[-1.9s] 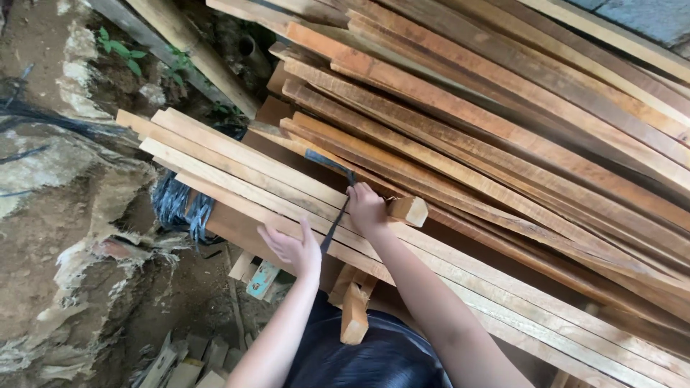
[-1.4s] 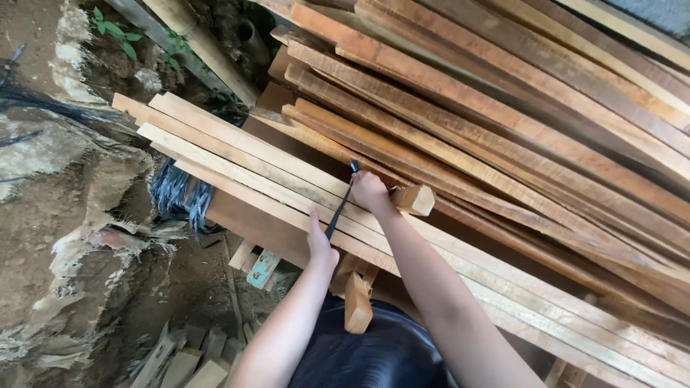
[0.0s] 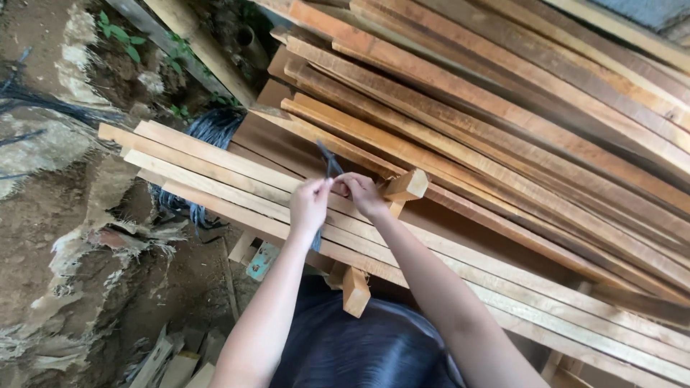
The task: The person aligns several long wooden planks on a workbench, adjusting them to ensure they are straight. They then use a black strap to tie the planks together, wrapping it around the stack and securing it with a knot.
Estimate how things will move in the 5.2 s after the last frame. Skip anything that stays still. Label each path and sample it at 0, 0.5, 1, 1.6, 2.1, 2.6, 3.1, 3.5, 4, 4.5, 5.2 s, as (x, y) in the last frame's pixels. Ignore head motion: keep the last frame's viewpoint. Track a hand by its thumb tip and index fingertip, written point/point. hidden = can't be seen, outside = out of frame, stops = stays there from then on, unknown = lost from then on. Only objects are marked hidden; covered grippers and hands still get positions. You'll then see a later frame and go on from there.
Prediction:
black plastic strap: (329, 178) (342, 195) (338, 188) (335, 188) (332, 201) (337, 199) (336, 201) (339, 191) (333, 198) (323, 201) (326, 205)
left hand: (331, 181)/(333, 182) (330, 166)/(326, 179) (336, 175)/(337, 185) (338, 188)/(336, 187) (340, 193)/(336, 190) (337, 191)/(335, 189) (332, 179)/(337, 182) (342, 197)/(345, 209) (327, 205)/(329, 221) (324, 203)/(322, 217) (330, 212)/(320, 226)
right hand: (345, 176)/(336, 185) (346, 179)/(344, 194) (344, 173)/(340, 182) (343, 189)/(353, 184) (347, 201)/(338, 201) (337, 198)/(331, 186) (347, 191)/(339, 190) (346, 180)/(346, 189) (343, 175)/(339, 184) (328, 180)/(323, 185) (337, 178)/(343, 185)

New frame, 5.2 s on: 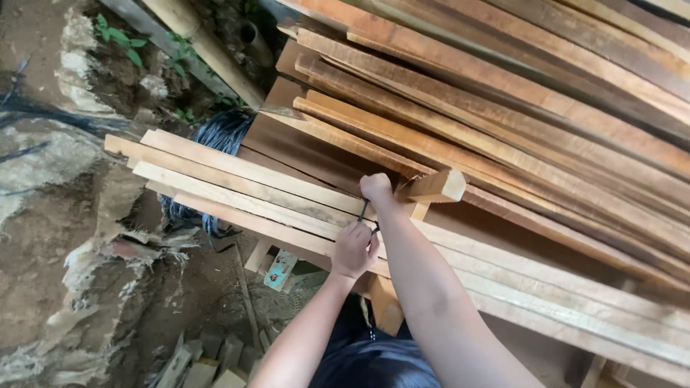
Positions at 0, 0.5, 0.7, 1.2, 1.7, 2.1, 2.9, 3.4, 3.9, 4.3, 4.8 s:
black plastic strap: (362, 216) (366, 219) (366, 219) (368, 220) (368, 221) (361, 226) (362, 192) (364, 213) stops
left hand: (377, 229)/(367, 245) (380, 237)/(369, 251) (381, 237)/(371, 250) (386, 239)/(377, 251) (385, 237)/(374, 252) (364, 240)/(349, 214) (360, 206)/(362, 223) (366, 224)/(367, 230) (361, 223)/(360, 234) (361, 218)/(360, 229) (364, 225)/(363, 234)
right hand: (367, 183)/(372, 190) (365, 183)/(371, 191) (363, 180)/(371, 190) (368, 173)/(369, 187) (367, 176)/(370, 187) (372, 173)/(372, 186) (371, 168)/(364, 176) (361, 180)/(365, 185) (357, 179)/(361, 186) (361, 177)/(360, 196) (361, 202)/(362, 203)

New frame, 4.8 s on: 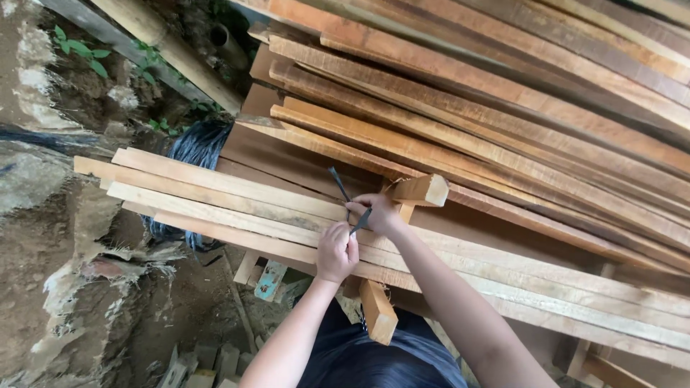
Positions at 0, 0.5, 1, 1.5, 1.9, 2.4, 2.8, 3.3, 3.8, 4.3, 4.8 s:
left hand: (353, 232)/(352, 241) (359, 229)/(358, 241) (345, 200)/(350, 212) (367, 184)/(357, 199) (361, 180)/(365, 198) (357, 174)/(364, 190) (355, 214)/(356, 232) (370, 250)/(364, 256) (379, 253)/(370, 256) (374, 250)/(367, 253) (358, 179)/(365, 197)
right hand: (349, 206)/(350, 207) (354, 195)/(354, 196) (353, 203)/(357, 204) (355, 202)/(353, 204) (353, 196)/(354, 188) (355, 191)/(348, 195) (359, 202)/(362, 206) (352, 196)/(349, 204) (362, 202)/(365, 215) (356, 204)/(354, 210) (356, 202)/(356, 209)

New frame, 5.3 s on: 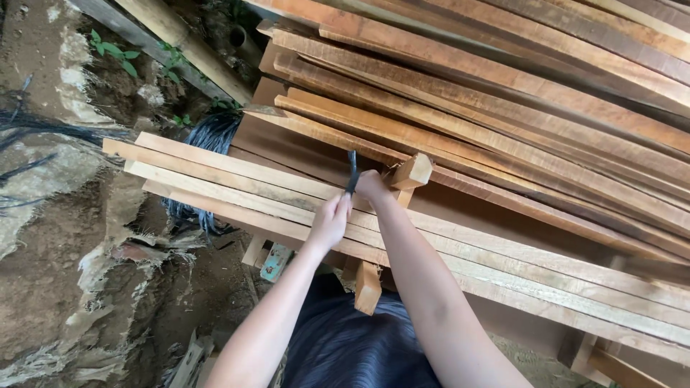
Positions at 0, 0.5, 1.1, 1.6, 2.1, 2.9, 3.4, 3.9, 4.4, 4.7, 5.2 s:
black plastic strap: (350, 189) (350, 196) (346, 196) (347, 198) (347, 199) (350, 197) (349, 200) (347, 200) stops
left hand: (347, 197)/(348, 216) (337, 205)/(345, 220) (347, 154)/(350, 167) (349, 152)/(353, 162) (354, 154)/(355, 165) (336, 195)/(335, 199) (346, 192)/(345, 193) (343, 194)/(343, 194) stops
right hand: (354, 187)/(352, 192) (352, 176)/(352, 181) (352, 180)/(352, 187) (357, 178)/(347, 183) (350, 180)/(349, 190) (349, 185)/(352, 190) (349, 185)/(350, 192) (352, 192)/(345, 188) (352, 195)/(353, 199) (345, 206)/(354, 201) (357, 211)/(361, 213)

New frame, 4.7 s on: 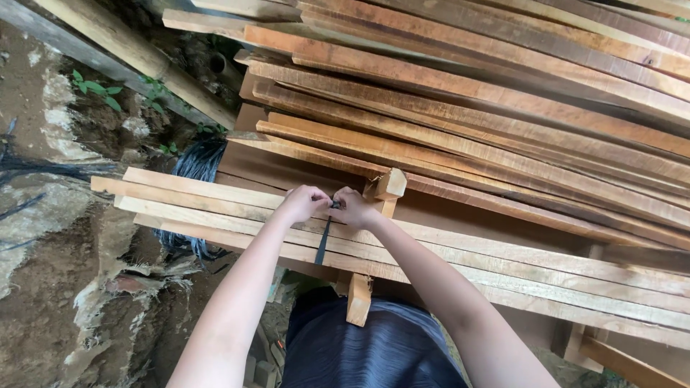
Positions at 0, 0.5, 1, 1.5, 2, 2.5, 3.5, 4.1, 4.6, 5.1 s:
bundle of pale wooden planks: (408, 257) (408, 257) (408, 257) (408, 257) (408, 257) (408, 257) (414, 255) (414, 254) (417, 247) (425, 259)
black plastic strap: (330, 212) (327, 212) (328, 211) (329, 208) (331, 192) (332, 206) (327, 222) stops
left hand: (326, 204)/(328, 204) (325, 206)/(326, 208) (316, 197)/(317, 196) (324, 194)/(320, 193) (336, 202)/(332, 201) (333, 206)/(335, 207) (320, 229)/(271, 234) (302, 231)/(313, 233) (307, 223)/(312, 244) (279, 252)/(273, 256)
right hand: (329, 214)/(338, 209) (342, 218)/(345, 219) (334, 224)/(347, 225) (325, 210)/(330, 189) (333, 178)/(327, 187) (322, 181)/(318, 185) (332, 232)/(346, 210) (328, 232)/(346, 215) (325, 226)/(334, 192) (265, 246)/(264, 226)

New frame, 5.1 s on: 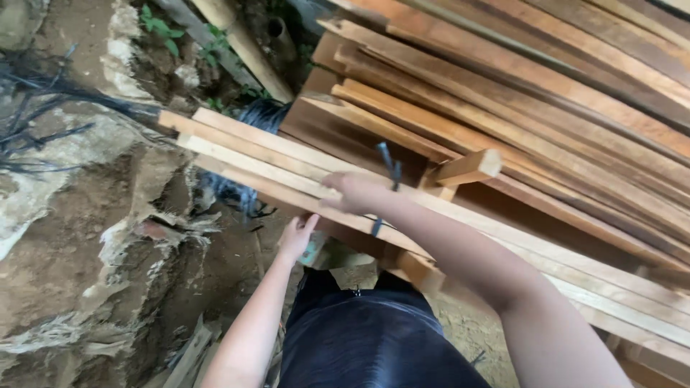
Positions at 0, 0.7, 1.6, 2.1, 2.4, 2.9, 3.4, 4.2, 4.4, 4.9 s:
bundle of pale wooden planks: (458, 246) (458, 246) (458, 246) (458, 246) (458, 246) (458, 246) (458, 246) (435, 250) (435, 245) (441, 262)
black plastic strap: hidden hidden (263, 207) (299, 237) (334, 250) (352, 323) (459, 354) (528, 376) (530, 371) (530, 362)
left hand: (321, 216)/(309, 221) (249, 211)/(251, 203) (245, 218)/(250, 211) (254, 219)/(246, 209) (289, 220)/(298, 223) (337, 270)/(344, 258) (424, 377)/outside (565, 318)/(559, 286) (575, 307)/(563, 273) (601, 317)/(570, 299)
right hand: (322, 201)/(321, 183) (278, 206)/(285, 202) (274, 209)/(283, 212) (306, 245)/(303, 239) (327, 257)/(327, 250) (363, 346)/(347, 335) (459, 367)/(440, 370) (563, 341)/(529, 344) (567, 336)/(529, 338) (586, 336)/(547, 329)

